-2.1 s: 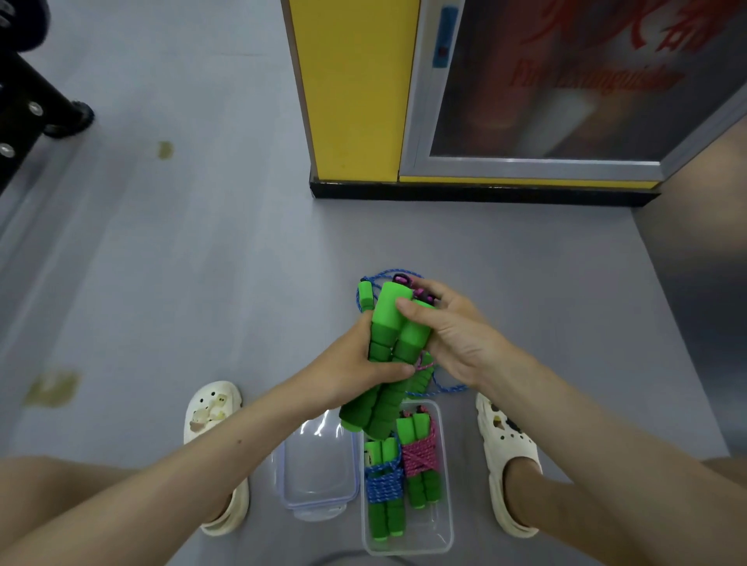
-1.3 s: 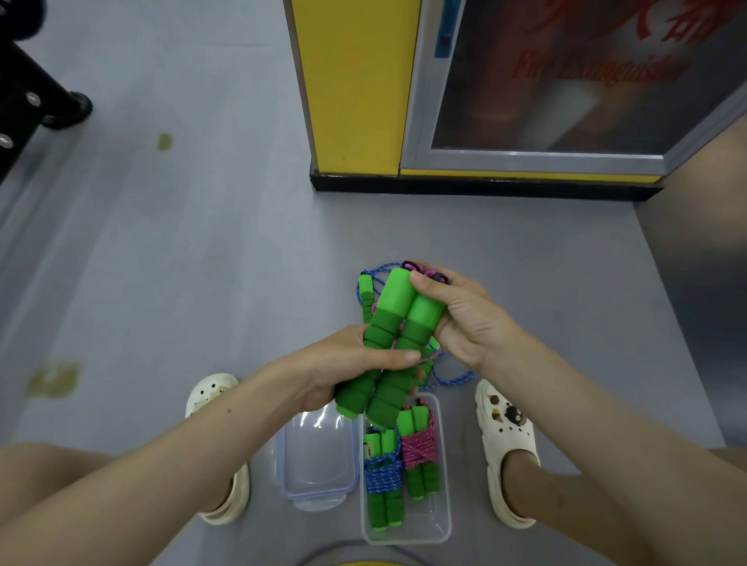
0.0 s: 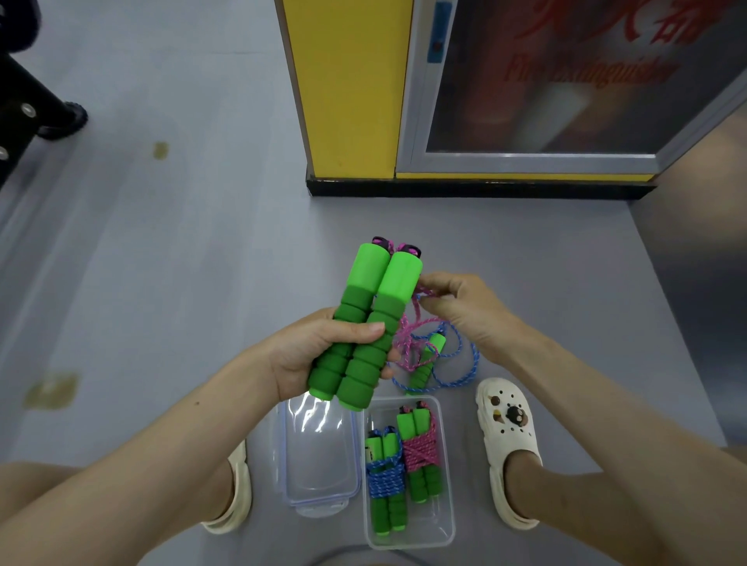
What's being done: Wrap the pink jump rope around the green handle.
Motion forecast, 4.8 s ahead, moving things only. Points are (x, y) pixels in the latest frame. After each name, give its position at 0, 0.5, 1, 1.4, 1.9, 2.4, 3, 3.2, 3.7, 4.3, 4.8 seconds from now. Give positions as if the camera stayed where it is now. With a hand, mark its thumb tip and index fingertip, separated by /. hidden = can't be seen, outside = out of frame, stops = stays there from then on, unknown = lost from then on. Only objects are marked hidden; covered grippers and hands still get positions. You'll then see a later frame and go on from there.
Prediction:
pink jump rope with green handles: (369, 319) (357, 307) (343, 298) (343, 291) (336, 289) (357, 282) (392, 293) (395, 291) (382, 310) stops
left hand: (382, 334)/(397, 332) (375, 321)/(389, 318) (367, 304)/(374, 304) (368, 299)/(373, 297) (364, 295)/(366, 292) (369, 309)/(356, 296) (361, 327)/(366, 275) (406, 326)/(380, 272) (397, 317)/(399, 324) (408, 331)/(409, 331) (404, 333)/(405, 328)
right hand: (418, 304)/(402, 281) (415, 305)/(418, 298) (409, 287)/(412, 291) (431, 277)/(432, 269) (398, 299)/(399, 294) (388, 313)/(376, 329) (384, 277)/(395, 324) (395, 272)/(401, 313) (395, 270)/(395, 305) (402, 260)/(413, 308) (417, 258)/(403, 297)

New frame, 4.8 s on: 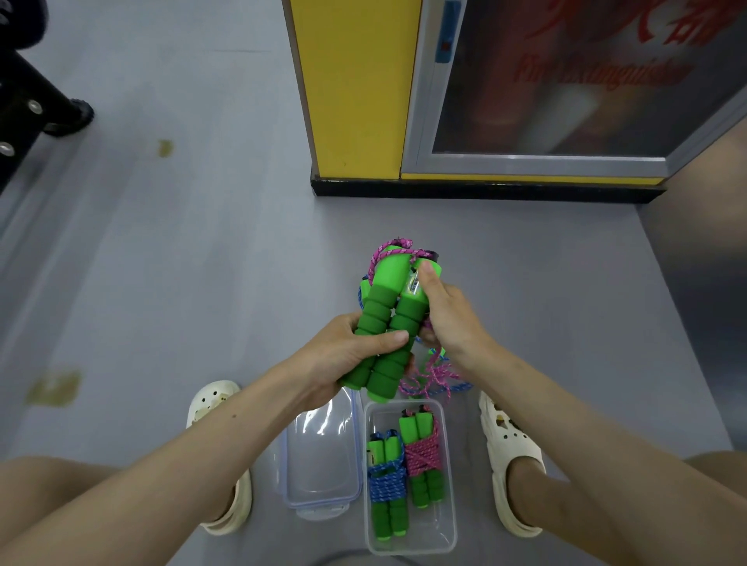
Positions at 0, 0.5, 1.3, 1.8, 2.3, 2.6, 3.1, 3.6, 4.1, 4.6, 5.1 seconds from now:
pink jump rope with green handles: (391, 317) (370, 302) (373, 292) (388, 291) (380, 304) (373, 300) (372, 292) (378, 293) (379, 292) (381, 293) (388, 290)
left hand: (408, 339)/(410, 333) (383, 329)/(378, 315) (324, 336)/(334, 310) (394, 323)/(366, 276) (396, 330)/(398, 321) (380, 333)/(376, 310) (363, 314)/(352, 290) (319, 350)/(342, 304) (323, 354)/(345, 314) (320, 328)/(346, 289) (390, 294)/(380, 291)
right hand: (423, 262)/(408, 302) (399, 289)/(397, 321) (389, 309)/(376, 325) (413, 261)/(404, 297) (421, 257)/(395, 292) (416, 271)/(394, 314) (398, 308)/(392, 325) (392, 311)/(377, 322) (397, 315)/(394, 328) (382, 286)/(387, 323) (403, 279)/(423, 320)

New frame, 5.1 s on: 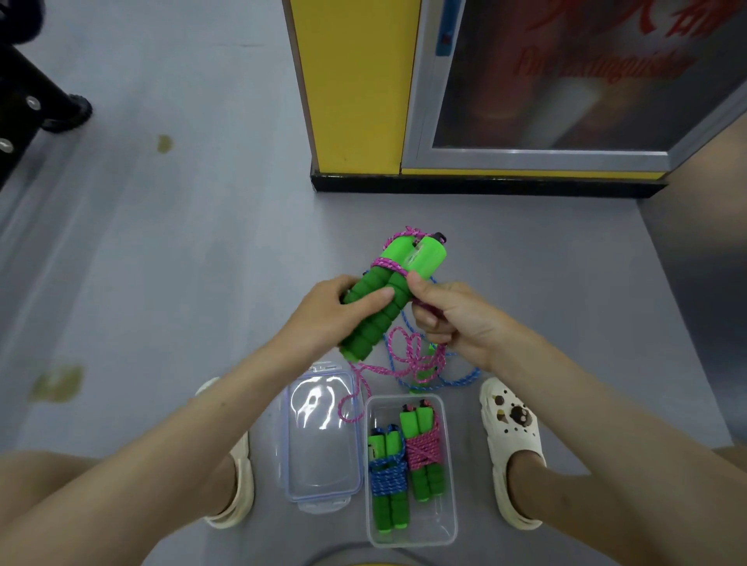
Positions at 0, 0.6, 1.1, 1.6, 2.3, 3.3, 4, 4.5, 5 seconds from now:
pink jump rope with green handles: (389, 284) (372, 278) (381, 281) (387, 283) (405, 286) (375, 275) (384, 280) (390, 282) (403, 288)
left hand: (391, 287)/(381, 285) (377, 315)/(363, 296) (372, 307)/(350, 291) (320, 335)/(343, 295) (398, 325)/(384, 273) (376, 313)/(367, 299) (360, 307)/(345, 289) (331, 341)/(345, 303) (375, 333)/(373, 280)
right hand: (404, 272)/(424, 314) (395, 308)/(395, 313) (403, 304)/(393, 326) (394, 305)/(383, 318) (411, 268)/(414, 303) (408, 309)/(412, 303) (395, 314)/(400, 324) (397, 301)/(386, 319) (401, 272)/(406, 311)

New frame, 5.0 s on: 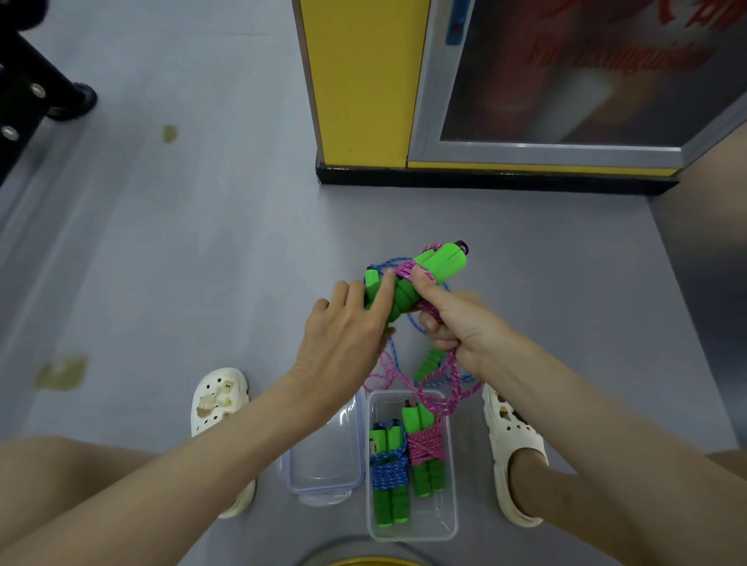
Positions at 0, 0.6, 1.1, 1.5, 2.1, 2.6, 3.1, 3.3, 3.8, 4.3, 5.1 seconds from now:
pink jump rope with green handles: (410, 282) (390, 288) (378, 277) (344, 253) (291, 267) (267, 269) (361, 290) (395, 287) (386, 276) (385, 267) (397, 271)
left hand: (380, 327)/(379, 273) (399, 314)/(405, 303) (387, 314)/(381, 282) (357, 285)/(344, 257) (305, 299)/(293, 271) (281, 299)/(267, 279) (370, 320)/(370, 297) (401, 325)/(408, 304) (396, 315)/(389, 282) (385, 309)/(383, 269) (383, 300)/(379, 242)
right hand: (407, 266)/(412, 306) (406, 275)/(406, 314) (401, 309)/(410, 301) (419, 321)/(421, 326) (454, 361)/(471, 369) (530, 348)/(523, 338) (417, 327)/(417, 299) (409, 321)/(395, 314) (406, 300)/(404, 325) (428, 288)/(415, 298) (407, 303)/(399, 326)

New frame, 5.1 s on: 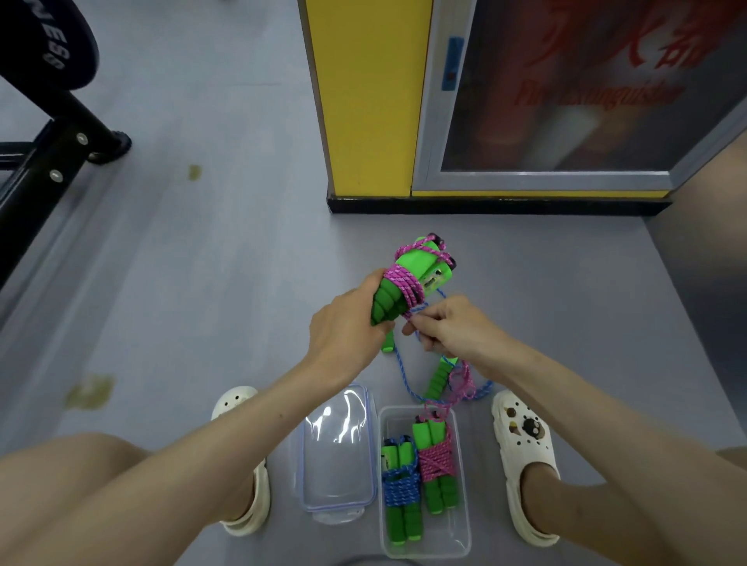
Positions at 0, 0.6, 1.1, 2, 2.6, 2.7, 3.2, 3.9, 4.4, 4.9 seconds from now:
pink jump rope with green handles: (403, 286) (412, 286) (421, 286) (399, 285) (405, 295) (406, 296) (419, 292) (395, 287) (395, 286) (406, 292)
left hand: (390, 312)/(386, 261) (374, 318)/(387, 263) (432, 312)/(409, 260) (404, 318)/(389, 280) (381, 316)/(382, 271) (382, 320)/(382, 271) (415, 336)/(409, 267) (396, 316)/(389, 297) (386, 311)/(378, 268) (364, 337)/(376, 287)
right hand: (412, 315)/(406, 336) (409, 311)/(399, 321) (428, 273)/(428, 309) (413, 311)/(410, 332) (401, 320)/(390, 335) (401, 319)/(390, 337) (410, 288)/(414, 324) (403, 289)/(398, 320) (404, 316)/(403, 338) (396, 316)/(396, 337)

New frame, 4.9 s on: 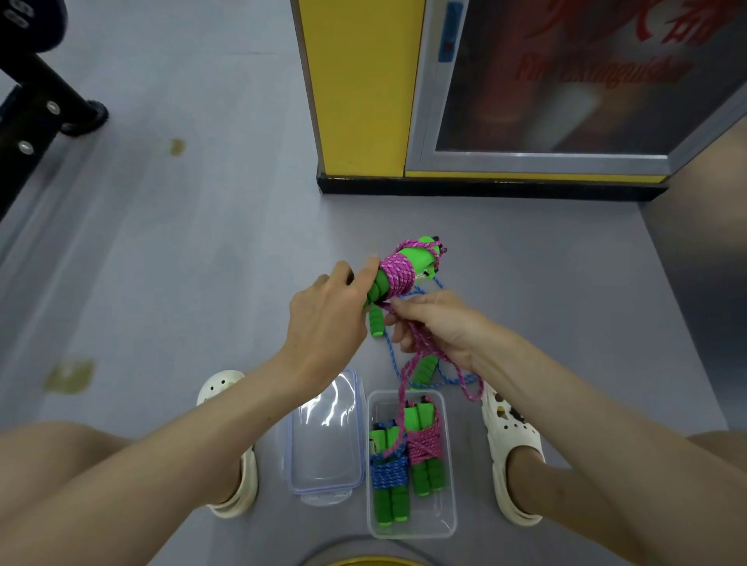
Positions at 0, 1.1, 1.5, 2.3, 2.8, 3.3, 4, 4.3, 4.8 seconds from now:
pink jump rope with green handles: (396, 275) (398, 283) (388, 281) (303, 257) (356, 264) (374, 268) (317, 248) (342, 258) (386, 275)
left hand: (352, 322)/(365, 270) (397, 287)/(397, 291) (395, 306)/(382, 282) (319, 276)/(294, 255) (364, 290)/(347, 264) (381, 294)/(370, 270) (330, 270)/(306, 242) (351, 283)/(333, 255) (384, 308)/(379, 273)
right hand: (386, 301)/(385, 323) (398, 279)/(409, 312) (393, 302)/(392, 314) (470, 354)/(476, 357) (408, 341)/(415, 313) (386, 313)/(382, 324) (436, 354)/(441, 354) (459, 348)/(447, 319) (400, 318)/(380, 301)

